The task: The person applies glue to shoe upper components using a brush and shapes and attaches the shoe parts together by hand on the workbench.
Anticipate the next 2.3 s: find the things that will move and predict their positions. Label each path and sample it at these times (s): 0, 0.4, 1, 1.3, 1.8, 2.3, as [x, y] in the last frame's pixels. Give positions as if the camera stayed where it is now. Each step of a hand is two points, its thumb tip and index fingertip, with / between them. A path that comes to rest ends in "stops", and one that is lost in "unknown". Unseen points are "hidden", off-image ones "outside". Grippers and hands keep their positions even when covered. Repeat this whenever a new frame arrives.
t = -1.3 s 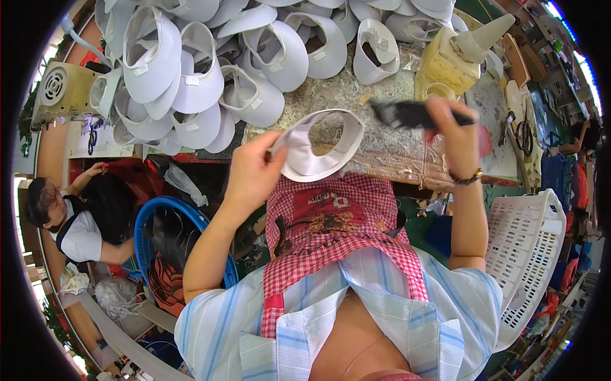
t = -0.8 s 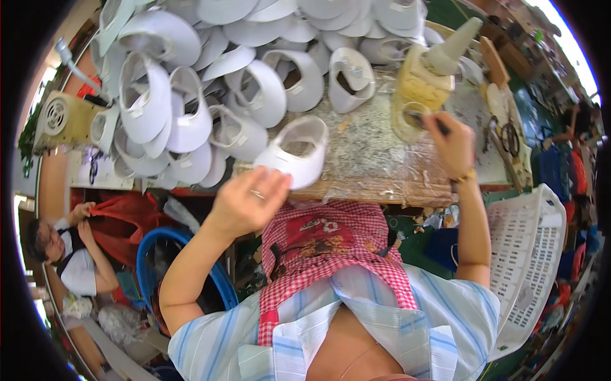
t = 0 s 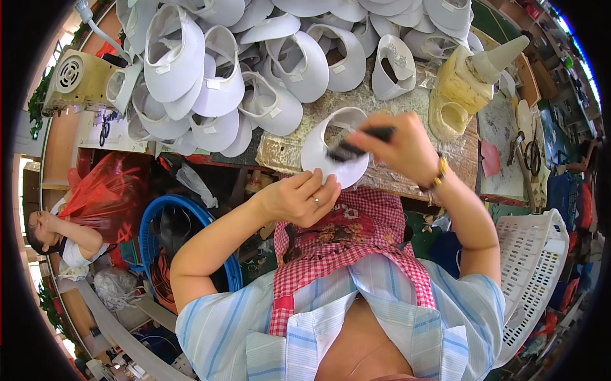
white shoe upper: [334, 150] [339, 160] [341, 159] [351, 162] [359, 154] [112, 84]
black glue brush: [361, 142] [333, 118] [459, 124] [368, 112] [446, 110] [442, 124]
left hand: [324, 190]/[334, 184] [328, 203]/[339, 193] [324, 189]/[322, 179] [337, 192]/[333, 186] [332, 186]/[326, 176] [108, 105]/[110, 105]
right hand: [357, 137]/[362, 134] [321, 119]/[337, 112] [462, 120]/[463, 123] [367, 112]/[370, 109] [459, 92]/[458, 88] [456, 107]/[452, 108]

